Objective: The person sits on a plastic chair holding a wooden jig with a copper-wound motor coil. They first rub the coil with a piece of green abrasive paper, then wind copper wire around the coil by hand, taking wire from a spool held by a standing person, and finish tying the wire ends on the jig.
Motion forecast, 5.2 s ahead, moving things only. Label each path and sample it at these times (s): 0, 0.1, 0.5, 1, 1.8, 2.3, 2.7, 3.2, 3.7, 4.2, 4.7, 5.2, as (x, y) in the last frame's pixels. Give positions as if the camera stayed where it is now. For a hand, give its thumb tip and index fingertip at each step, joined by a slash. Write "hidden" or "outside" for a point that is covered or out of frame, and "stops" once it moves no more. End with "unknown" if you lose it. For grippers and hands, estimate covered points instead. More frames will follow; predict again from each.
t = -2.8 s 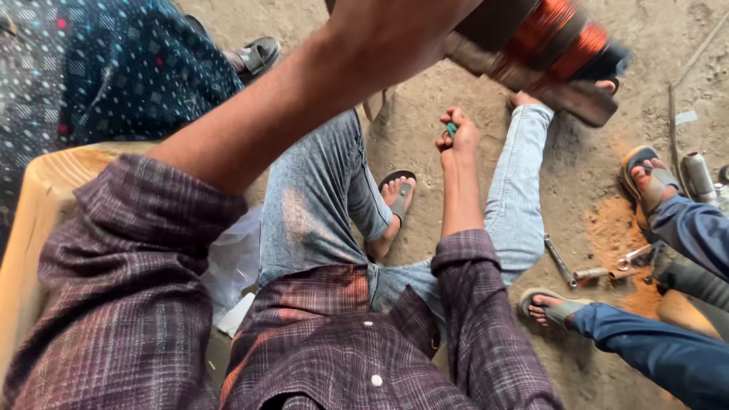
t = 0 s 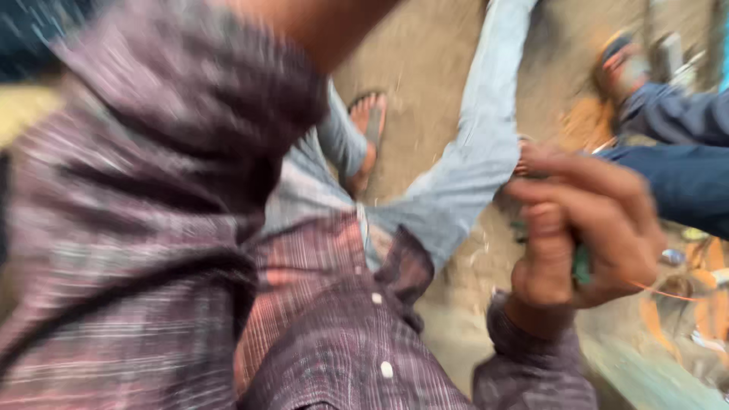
green abrasive paper: (582, 264) (631, 253) (565, 177) (505, 105) outside (466, 181) (370, 277) (354, 108) stops
thin copper wire: (672, 295) hidden hidden hidden outside hidden hidden hidden hidden hidden hidden hidden
right hand: (589, 181)/(581, 168) (634, 152)/(625, 142) outside (528, 63)/(524, 69) unknown

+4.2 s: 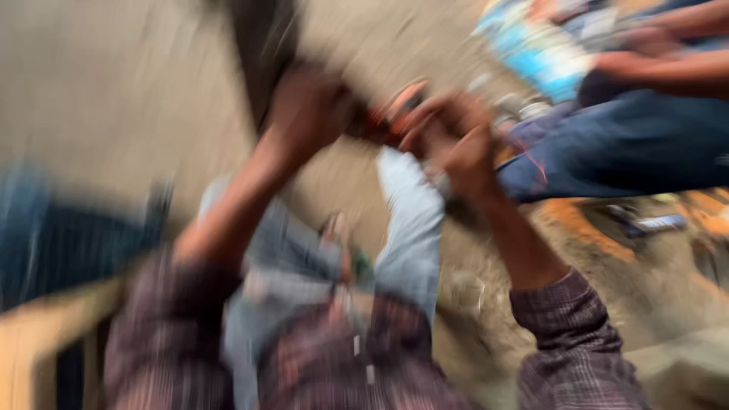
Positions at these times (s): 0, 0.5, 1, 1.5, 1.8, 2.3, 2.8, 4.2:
wooden jig with copper coil: (296, 68) (349, 92) (302, 77) (298, 49) (287, 61) (260, 19) (262, 19) (275, 82)
left hand: (351, 93)/(342, 93) (355, 68)/(351, 66) (360, 76)/(350, 83) (356, 69)/(351, 72) (348, 63)/(344, 65) (317, 22)/(314, 27) (325, 20)/(321, 18) (291, 30)/(294, 27)
right hand: (422, 120)/(416, 115) (370, 126)/(365, 119) (371, 71)/(372, 61) (387, 23)/(385, 32) (383, 22)/(374, 29) (339, 42)/(340, 53) (340, 81)/(350, 91) (321, 70)/(320, 79)

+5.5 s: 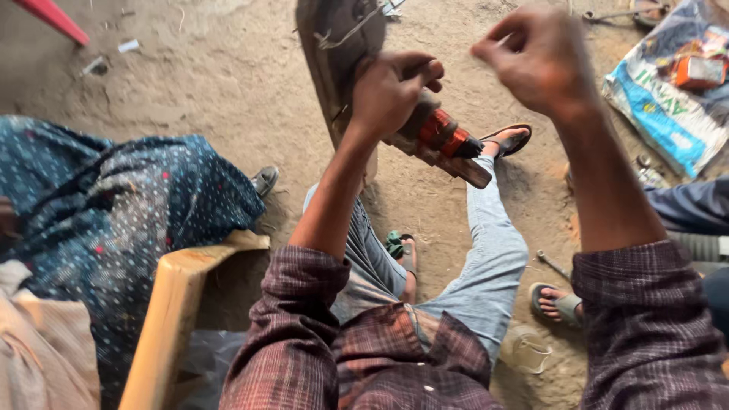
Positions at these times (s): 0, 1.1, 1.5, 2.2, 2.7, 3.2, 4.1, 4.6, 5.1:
wooden jig with copper coil: (382, 85) (420, 105) (437, 100) (435, 98) (439, 103) (450, 111) (454, 120) (466, 111) (476, 130)
thin copper wire: hidden (450, 63) (473, 68) (499, 70) (514, 72) (518, 81) (525, 99) (520, 97) (515, 96)
left hand: (439, 65)/(441, 63) (470, 109)/(451, 71) (468, 126)/(462, 75) (475, 105)/(476, 104) (481, 109)/(479, 108) (486, 132)/(494, 130) (501, 143)/(502, 142) (504, 126)/(500, 126) (504, 123)/(500, 119)
right hand: (466, 55)/(480, 53) (479, 50)/(474, 51) (505, 48)/(498, 52) unknown

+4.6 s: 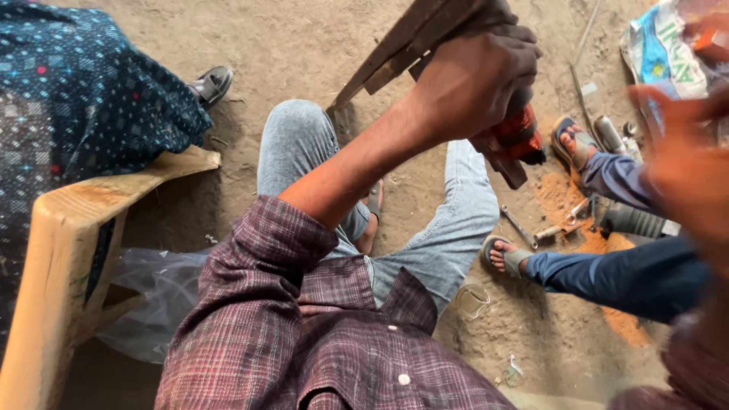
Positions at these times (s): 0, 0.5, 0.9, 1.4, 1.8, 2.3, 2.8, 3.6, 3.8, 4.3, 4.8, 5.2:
wooden jig with copper coil: (478, 46) (484, 75) (484, 66) (489, 63) (467, 44) (474, 67) (479, 75) (462, 47) (464, 68) (456, 54) (458, 46) (458, 21)
thin copper wire: (551, 39) (545, 35) (541, 32) hidden hidden hidden hidden hidden hidden hidden (543, 85) (523, 81)
left hand: (521, 78)/(516, 77) (522, 74)/(519, 66) (511, 53)/(513, 40) (516, 47)/(512, 36) (509, 53)/(503, 47) (510, 59)/(507, 56) (517, 74)/(512, 66) (508, 87)/(508, 76) (504, 86)/(501, 75) (489, 97)/(498, 85) (491, 91)/(497, 82) (502, 83)/(505, 72)
right hand: (603, 85)/(633, 41) (576, 66)/(570, 70) (591, 46)/(586, 52) (585, 57)/(583, 64) (539, 70)/(541, 66) (547, 74)/(547, 78) (563, 76)/(567, 79) (552, 89)/(550, 87) (542, 121)/(551, 119) (549, 52)/(550, 46) (592, 91)/(601, 60) (560, 84)/(556, 77)

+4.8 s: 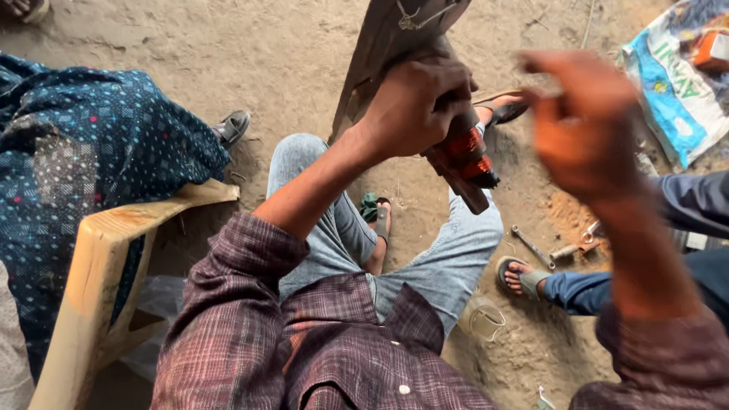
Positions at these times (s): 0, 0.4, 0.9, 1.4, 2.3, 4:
wooden jig with copper coil: (421, 68) (416, 48) (415, 50) (412, 57) (431, 106) (434, 46)
thin copper wire: (499, 95) (483, 94) hidden hidden hidden hidden
left hand: (456, 104)/(459, 95) (460, 95)/(461, 86) (460, 97)/(463, 88) (457, 113)/(461, 97) (463, 89)/(461, 84) (413, 41)/(410, 35)
right hand: (542, 95)/(543, 68) (516, 93)/(511, 88) (492, 102)/(491, 95) (500, 90)/(514, 78) (481, 141)/(511, 113) (371, 194)/(382, 195)

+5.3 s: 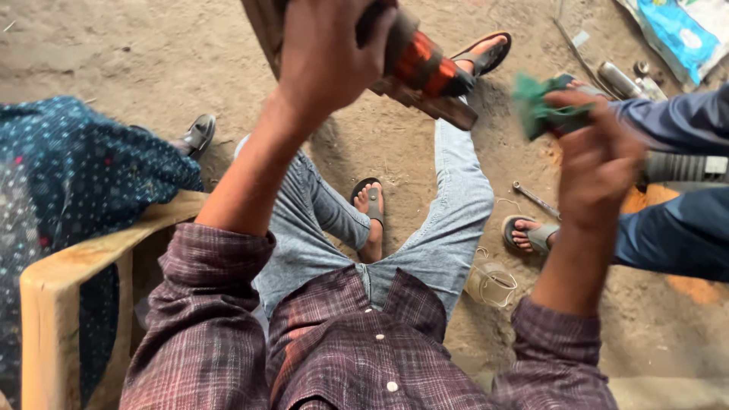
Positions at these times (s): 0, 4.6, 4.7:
wooden jig with copper coil: (387, 46) (378, 55) (377, 57)
green abrasive paper: (544, 106) (525, 122) (527, 88)
left hand: (387, 14)/(382, 3) (374, 29)/(371, 17) (375, 28)/(373, 13)
right hand: (578, 139)/(564, 120) (540, 122)/(540, 104) (542, 84)/(539, 72)

